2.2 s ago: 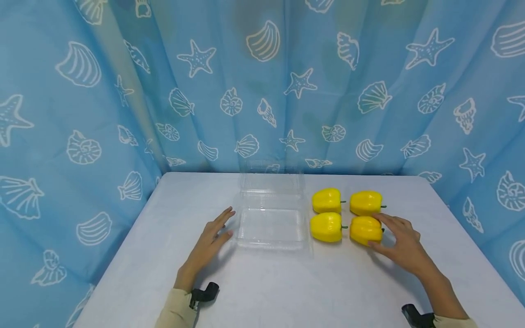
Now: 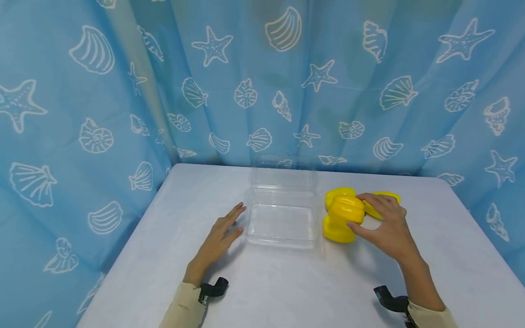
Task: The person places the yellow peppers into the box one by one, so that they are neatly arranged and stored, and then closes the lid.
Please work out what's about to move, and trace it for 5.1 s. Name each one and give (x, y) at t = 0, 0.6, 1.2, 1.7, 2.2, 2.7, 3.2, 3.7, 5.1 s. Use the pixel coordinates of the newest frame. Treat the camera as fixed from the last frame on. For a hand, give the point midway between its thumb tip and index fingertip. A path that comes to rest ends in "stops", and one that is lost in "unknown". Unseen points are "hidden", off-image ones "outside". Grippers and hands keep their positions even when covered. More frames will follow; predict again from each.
yellow bell pepper: (346, 211) (329, 208) (308, 205) (292, 203) (278, 202) (271, 204) (264, 206) stops
right hand: (352, 209) (334, 206) (314, 203) (298, 200) (284, 200) (276, 201) (270, 202) (270, 202) (319, 207)

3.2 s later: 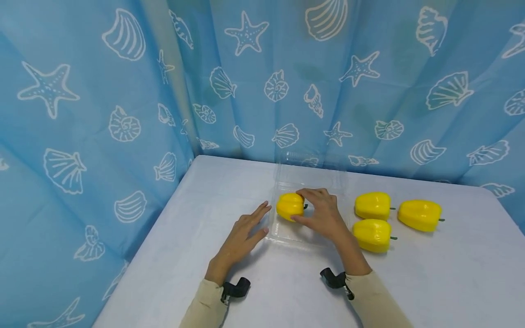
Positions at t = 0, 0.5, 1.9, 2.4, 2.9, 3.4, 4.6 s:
yellow bell pepper: (372, 236) (372, 236) (372, 236) (372, 236) (379, 234) (384, 232) (386, 220)
right hand: (296, 203) (296, 203) (351, 212) (368, 221) (375, 227) (381, 226) (384, 214)

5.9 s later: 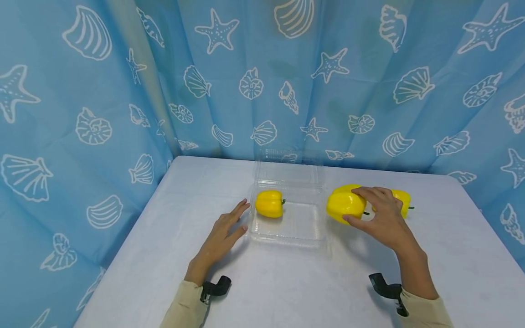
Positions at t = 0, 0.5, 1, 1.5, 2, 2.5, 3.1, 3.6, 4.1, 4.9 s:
yellow bell pepper: (346, 207) (341, 205) (334, 203) (328, 201) (319, 200) (312, 199) (305, 200) (302, 202) (301, 205) (299, 206)
right hand: (349, 202) (343, 200) (336, 198) (330, 197) (322, 196) (315, 195) (308, 197) (305, 199) stops

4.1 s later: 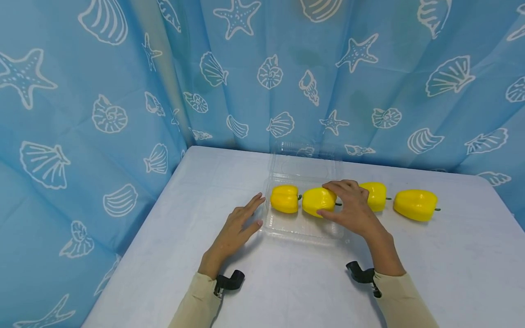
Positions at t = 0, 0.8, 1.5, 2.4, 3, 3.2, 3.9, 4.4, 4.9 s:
yellow bell pepper: (415, 205) (415, 205) (415, 205) (415, 205) (415, 205) (415, 205) (415, 205) (421, 200) (425, 197)
right hand: (322, 199) (321, 198) (340, 191) (374, 189) (400, 189) (409, 189) (418, 195) (423, 196) (427, 192)

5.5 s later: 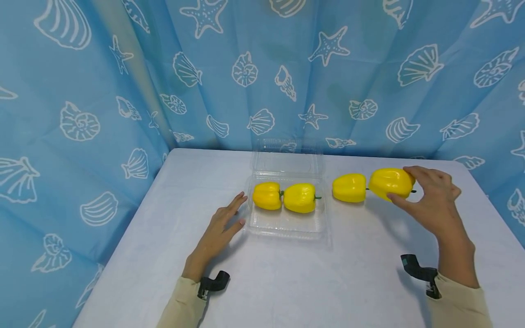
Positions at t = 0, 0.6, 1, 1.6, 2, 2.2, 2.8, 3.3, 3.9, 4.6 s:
yellow bell pepper: (391, 184) (382, 183) (369, 184) (357, 186) (344, 188) (338, 189) (320, 192) (303, 194) (287, 199) (270, 207)
right hand: (396, 181) (387, 180) (374, 183) (362, 185) (350, 186) (344, 187) (327, 190) (311, 191) (292, 196) (277, 204)

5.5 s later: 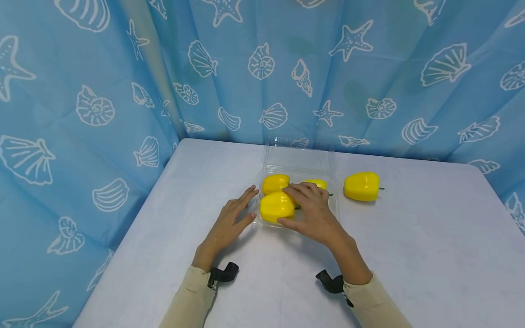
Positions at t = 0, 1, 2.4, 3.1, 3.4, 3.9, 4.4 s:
right hand: (284, 205) (286, 207) (352, 178) (364, 180) (366, 181) stops

